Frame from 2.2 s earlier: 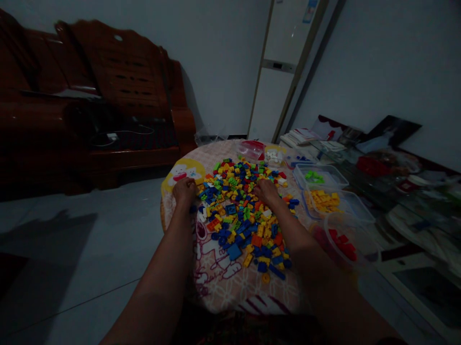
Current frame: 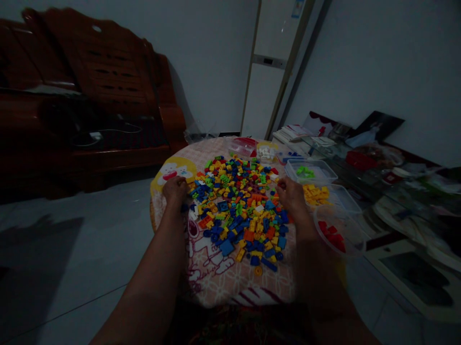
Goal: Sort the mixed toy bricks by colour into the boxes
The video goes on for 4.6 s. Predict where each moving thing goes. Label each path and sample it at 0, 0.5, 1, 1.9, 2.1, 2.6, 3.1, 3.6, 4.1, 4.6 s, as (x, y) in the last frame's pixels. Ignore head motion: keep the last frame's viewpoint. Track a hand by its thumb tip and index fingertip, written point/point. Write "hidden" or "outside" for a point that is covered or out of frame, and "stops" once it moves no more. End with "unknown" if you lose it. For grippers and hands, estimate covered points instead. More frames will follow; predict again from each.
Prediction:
small red brick: (279, 184) (330, 214) hidden hidden hidden hidden hidden hidden hidden hidden
right hand: (278, 188)/(275, 185) (333, 213)/(325, 209) (261, 198)/(256, 193) (226, 203)/(220, 196) (236, 206)/(230, 197) (236, 204)/(231, 203) (260, 203)/(254, 204) (241, 199)/(234, 197) (234, 200)/(233, 207) (225, 192)/(223, 191)

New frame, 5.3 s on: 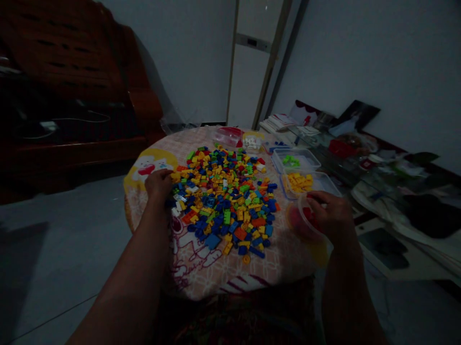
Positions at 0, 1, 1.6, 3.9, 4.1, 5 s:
right hand: (309, 199)/(304, 197) (211, 175)/(205, 171) (223, 193)/(223, 200) (216, 181)/(213, 184) (201, 179)/(201, 182) (204, 180)/(201, 181)

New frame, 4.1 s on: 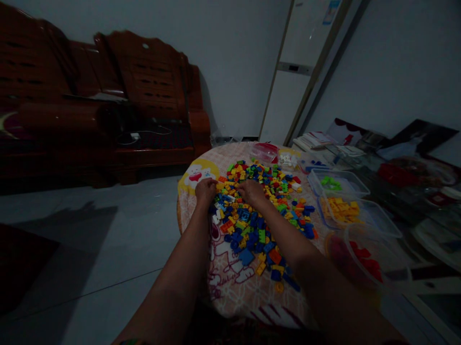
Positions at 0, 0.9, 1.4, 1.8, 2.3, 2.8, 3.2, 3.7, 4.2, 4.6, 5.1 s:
small red brick: hidden hidden hidden hidden (230, 192) (260, 193) hidden hidden hidden hidden hidden
small red brick: hidden hidden hidden hidden hidden hidden hidden hidden (241, 185) (261, 180) (377, 241)
right hand: (240, 190)/(239, 193) (241, 192)/(238, 192) (248, 176)/(247, 181) (235, 193)/(233, 195) (233, 197)/(229, 197) (258, 189)/(262, 194) (364, 231)/(373, 242) (262, 196)/(258, 198) (240, 187)/(240, 188) (261, 181)/(259, 185) (380, 238)/(376, 233)

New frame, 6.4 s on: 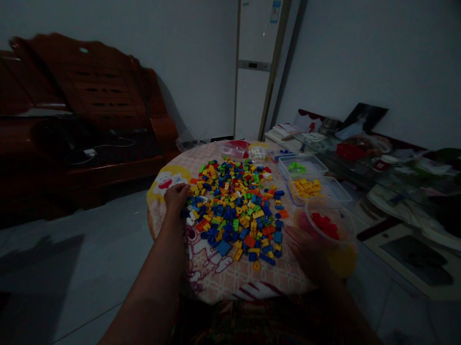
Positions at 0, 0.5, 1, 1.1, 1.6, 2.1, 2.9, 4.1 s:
left hand: (188, 186)/(187, 186) (187, 187)/(186, 187) (188, 187)/(187, 187) (188, 187)/(188, 187) (207, 177)/(209, 173) (221, 198)/(228, 197) (229, 185)/(233, 185) (184, 184)/(186, 182)
right hand: (289, 243)/(282, 228) (285, 235)/(274, 219) (286, 241)/(276, 227) (282, 234)/(273, 221) (268, 213)/(263, 207) (269, 214)/(263, 209) (273, 221)/(267, 216) (255, 186)/(249, 184)

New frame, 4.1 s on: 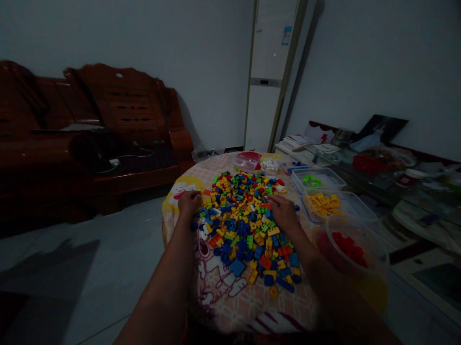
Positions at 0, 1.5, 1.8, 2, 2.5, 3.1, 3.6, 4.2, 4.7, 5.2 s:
small red brick: (271, 199) (339, 236) hidden hidden hidden hidden hidden hidden hidden hidden
yellow brick: hidden hidden hidden hidden hidden hidden hidden hidden (262, 220) (288, 213)
left hand: (198, 196)/(200, 193) (198, 197)/(199, 196) (195, 194)/(198, 192) (216, 186)/(218, 184) (271, 224)/(273, 219) (290, 214)/(286, 215) (320, 196)/(318, 191) (256, 223)/(257, 218) (264, 222)/(260, 219) (289, 217)/(287, 212)
right hand: (270, 200)/(263, 198) (344, 236)/(335, 225) (301, 245)/(292, 240) (301, 250)/(295, 242) (303, 253)/(295, 244) stops

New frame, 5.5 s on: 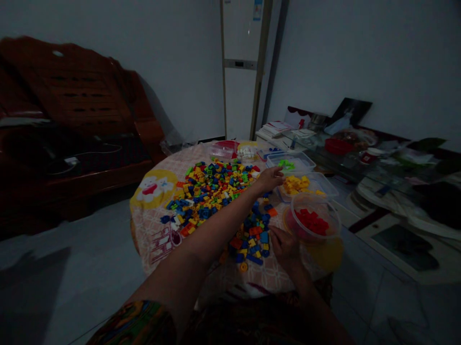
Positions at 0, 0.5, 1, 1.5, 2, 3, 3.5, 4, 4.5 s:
yellow brick: hidden hidden (228, 217) (227, 215) (240, 199) hidden hidden hidden hidden
left hand: (284, 183)/(285, 171) (235, 206)/(236, 200) (227, 220)/(230, 215) (228, 218)/(228, 213) (241, 195)/(239, 202) (240, 240)/(244, 223) (244, 225)/(247, 212) (224, 198)/(232, 194) (213, 209)/(220, 202)

